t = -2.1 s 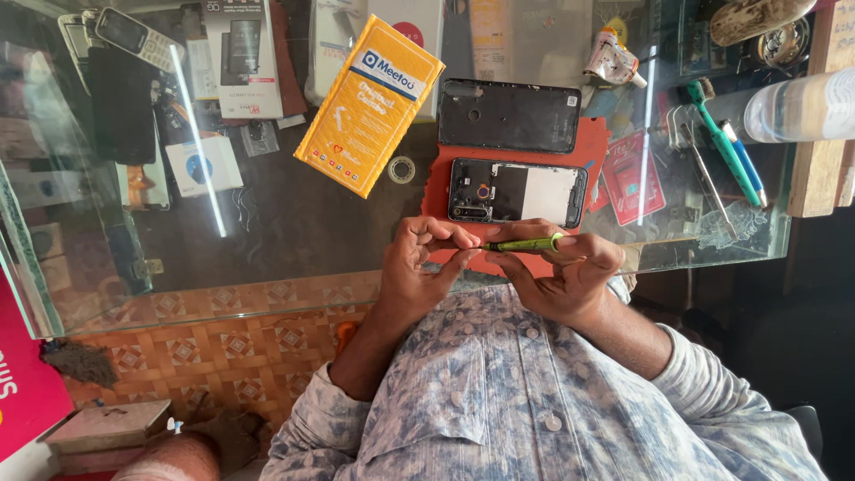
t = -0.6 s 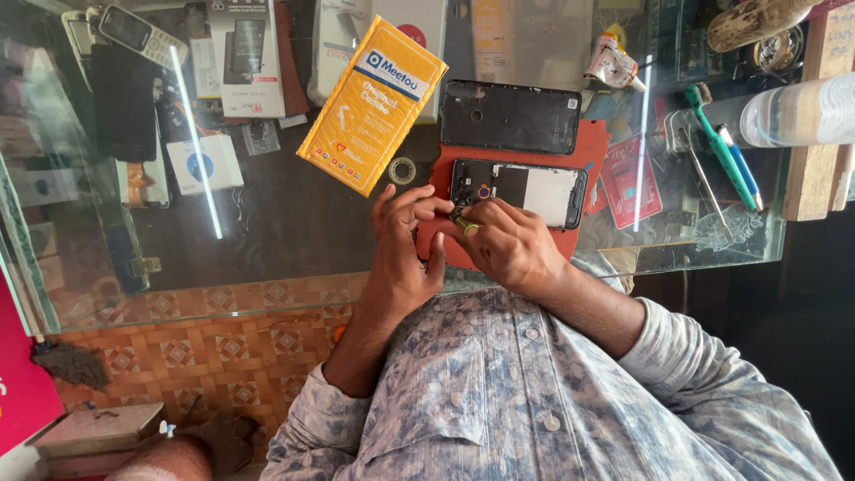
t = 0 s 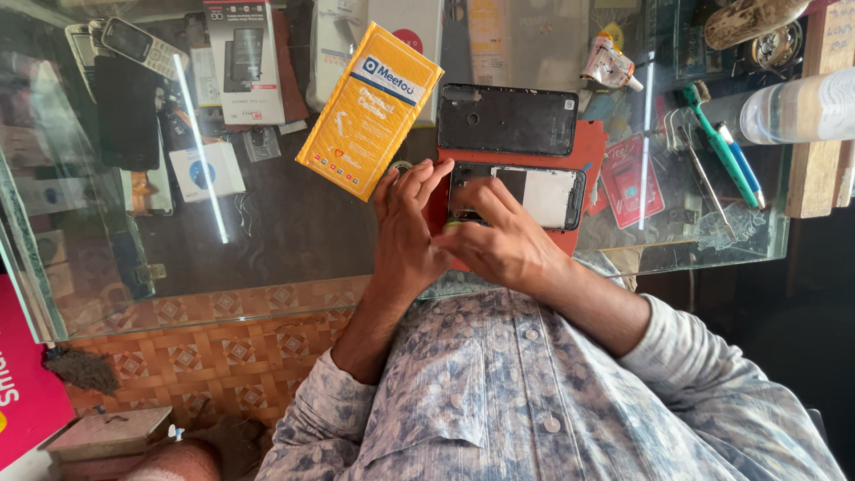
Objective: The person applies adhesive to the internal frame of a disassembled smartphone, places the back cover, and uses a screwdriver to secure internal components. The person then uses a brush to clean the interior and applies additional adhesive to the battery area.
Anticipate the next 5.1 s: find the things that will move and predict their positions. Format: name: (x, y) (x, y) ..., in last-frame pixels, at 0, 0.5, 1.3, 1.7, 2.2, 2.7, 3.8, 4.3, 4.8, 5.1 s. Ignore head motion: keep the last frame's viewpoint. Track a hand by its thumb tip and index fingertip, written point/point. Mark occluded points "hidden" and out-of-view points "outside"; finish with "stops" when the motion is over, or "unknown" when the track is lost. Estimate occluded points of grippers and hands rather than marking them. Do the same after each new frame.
green precision screwdriver: (452, 227) (451, 226) (451, 223) (463, 218) (510, 198) (632, 186) (539, 261) (509, 260) (486, 201) (484, 205)
left hand: (459, 212)/(435, 164) (463, 218)/(431, 167) (463, 218)/(431, 165) (464, 221)/(439, 162) (444, 225)/(439, 159) (497, 123)/(497, 127) (482, 248)/(446, 233) (473, 243)/(446, 233) (439, 220)/(441, 204) (447, 221)/(442, 206)
right hand: (453, 244)/(461, 231) (453, 247)/(467, 235) (459, 245)/(470, 234) (457, 233)/(466, 225) (485, 205)/(536, 189) (606, 188)/(682, 184) (518, 265)/(625, 264) (492, 252)/(522, 258) (486, 209)/(506, 195) (486, 212)/(499, 199)

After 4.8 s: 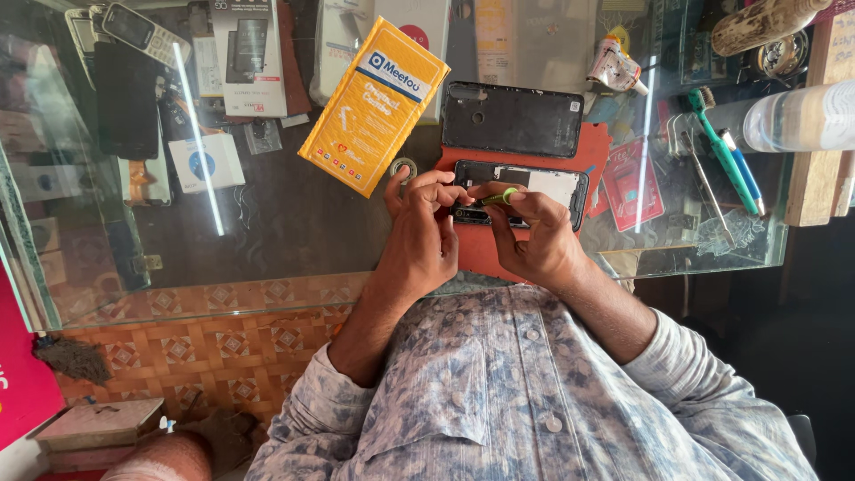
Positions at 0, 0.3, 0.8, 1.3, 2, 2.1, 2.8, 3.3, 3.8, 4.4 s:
green precision screwdriver: (496, 199) (493, 203) (497, 200) (494, 201) (481, 200) (473, 207) (691, 134) (703, 150) stops
crumpled adhesive tube: (615, 67) (615, 67) (615, 67) (615, 67) (615, 67) (615, 67) (615, 67) (617, 76) (530, 281) (517, 270)
left hand: (445, 217)/(448, 201) (453, 218)/(449, 203) (479, 226)/(452, 175) (480, 226)/(455, 163) (474, 222)/(455, 167) (477, 220)/(455, 169) (512, 234)/(468, 174) (515, 237)/(475, 185) (514, 267)/(539, 247) (527, 261)/(524, 250)
right hand: (493, 208)/(514, 194) (492, 210)/(507, 198) (474, 221)/(502, 210) (468, 221)/(492, 205) (471, 224)/(471, 212) (473, 220)/(468, 209) (691, 164)/(699, 154) (616, 94)/(630, 48) (519, 279)/(522, 260) (526, 257)/(534, 260)

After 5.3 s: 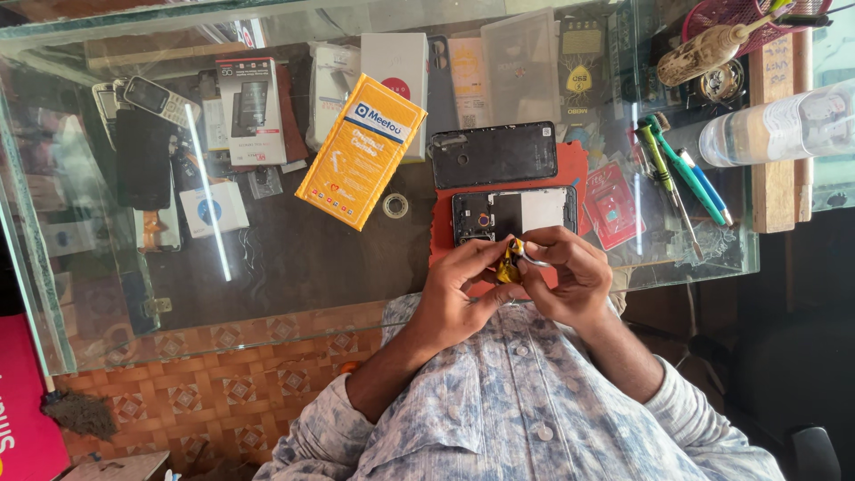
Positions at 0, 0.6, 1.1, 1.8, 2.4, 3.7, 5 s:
crumpled adhesive tube: (510, 263) (503, 268) (491, 212) (481, 209) (479, 228) (506, 270) (523, 266)
small white tube cap: hidden hidden (412, 246) (410, 245) (413, 243) (446, 254) (444, 252)
left hand: (521, 289)/(516, 238) (473, 279)/(473, 261) (398, 232)/(409, 257) (395, 230)/(407, 258) (398, 230)/(409, 252) (438, 237)/(431, 258) (438, 233)/(431, 258)
right hand: (526, 262)/(535, 255) (505, 269)/(506, 255) (493, 219)/(499, 202) (492, 212)/(486, 200) (493, 234)/(485, 219) (501, 281)/(510, 263) (518, 270)/(531, 268)

